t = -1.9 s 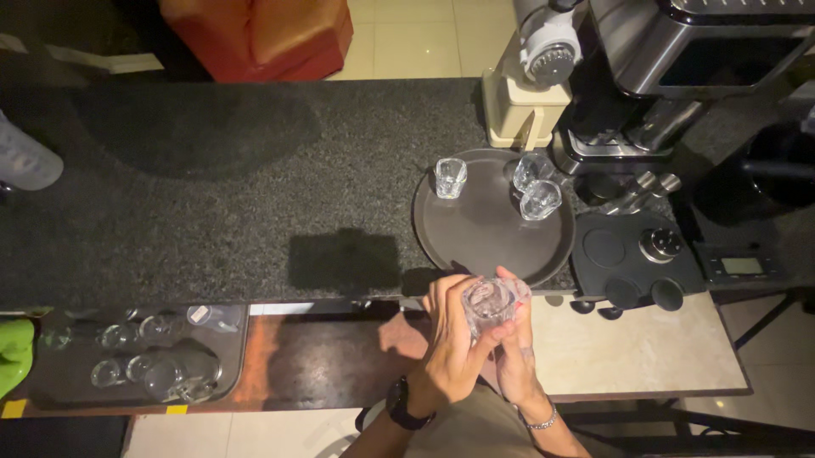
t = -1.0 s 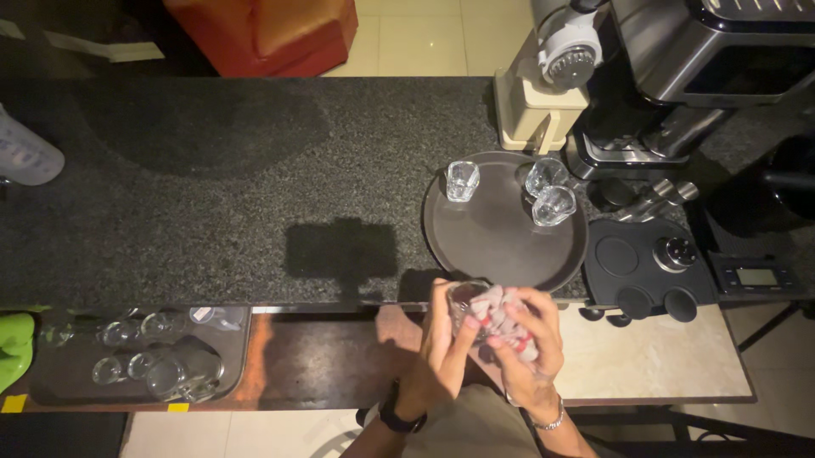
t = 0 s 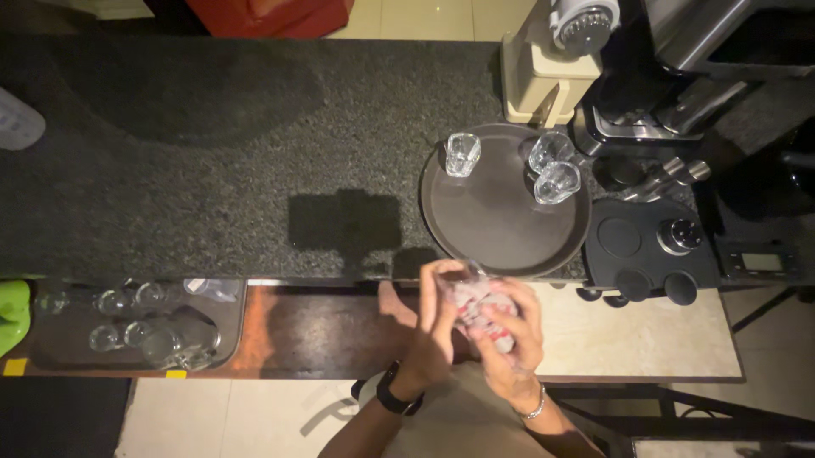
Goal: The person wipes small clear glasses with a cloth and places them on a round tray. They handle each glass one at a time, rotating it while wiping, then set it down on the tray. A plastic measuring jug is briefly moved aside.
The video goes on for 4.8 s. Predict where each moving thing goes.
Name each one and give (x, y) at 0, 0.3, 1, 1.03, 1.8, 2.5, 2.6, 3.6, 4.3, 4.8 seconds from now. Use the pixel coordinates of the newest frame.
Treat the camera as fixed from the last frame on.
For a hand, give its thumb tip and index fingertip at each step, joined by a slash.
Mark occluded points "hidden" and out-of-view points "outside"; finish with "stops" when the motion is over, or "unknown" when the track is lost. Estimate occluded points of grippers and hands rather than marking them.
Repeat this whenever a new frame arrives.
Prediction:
small clear faceted glass: (463, 290) (463, 300) (418, 306) (419, 308) (349, 302) (284, 301) (288, 306) (374, 298) (461, 194) (464, 186)
red and white striped cloth: (486, 314) (497, 312) (453, 331) (455, 327) (357, 347) (337, 270) (339, 227) (327, 196) stops
left hand: (445, 288)/(461, 268) (457, 305)/(462, 280) (404, 327)/(395, 287) (406, 329)/(397, 291) (302, 312)/(311, 285) (225, 312)/(228, 285) (231, 313)/(230, 286) (352, 322)/(333, 281) (452, 220)/(436, 185) (461, 209)/(445, 175)
right hand: (471, 327)/(485, 308) (479, 321)/(496, 301) (427, 345)/(433, 327) (427, 341)/(434, 322) (324, 368)/(316, 354) (303, 295)/(289, 280) (301, 252)/(282, 232) (368, 322)/(375, 285) (454, 217)/(473, 185) (463, 204)/(479, 173)

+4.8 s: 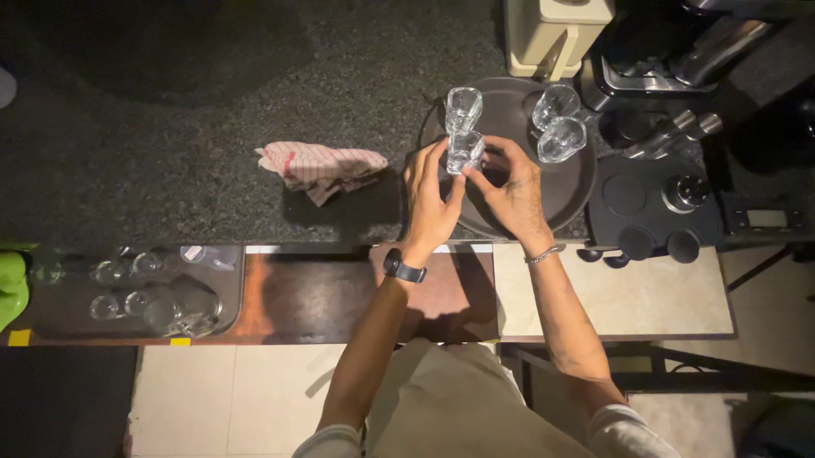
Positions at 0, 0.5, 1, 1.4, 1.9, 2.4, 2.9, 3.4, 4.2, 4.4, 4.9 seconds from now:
small clear faceted glass: (463, 153) (459, 148) (459, 141) (452, 141) stops
small translucent plastic measuring jug: outside outside outside outside outside outside outside outside outside (74, 125) (232, 196)
left hand: (462, 175)/(446, 138) (464, 177)/(440, 141) (467, 183)/(439, 135) (442, 184)/(417, 144) (271, 233)/(240, 204) outside outside outside outside (5, 156)/outside (191, 226)/(152, 173)
right hand: (464, 170)/(482, 136) (466, 166)/(481, 134) (466, 167)/(479, 129) (475, 148)/(490, 118) (336, 166)/(338, 130) outside outside outside outside (107, 154)/(93, 99) (285, 181)/(282, 141)

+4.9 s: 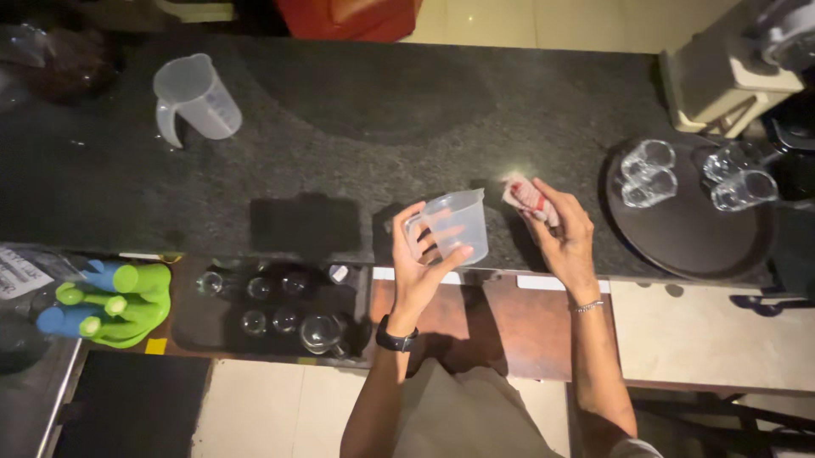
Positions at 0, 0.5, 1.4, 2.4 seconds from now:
red and white striped cloth: (530, 201) (648, 284) (649, 332) (654, 367)
small translucent plastic measuring jug: (452, 228) (634, 257) (653, 288) (652, 340)
left hand: (468, 254)/(423, 206) (659, 296)/(605, 231) (678, 318)/(619, 260) (685, 378)/(612, 305)
right hand: (528, 217)/(537, 182) (678, 306)/(690, 267) (679, 345)/(700, 320) (672, 389)/(687, 360)

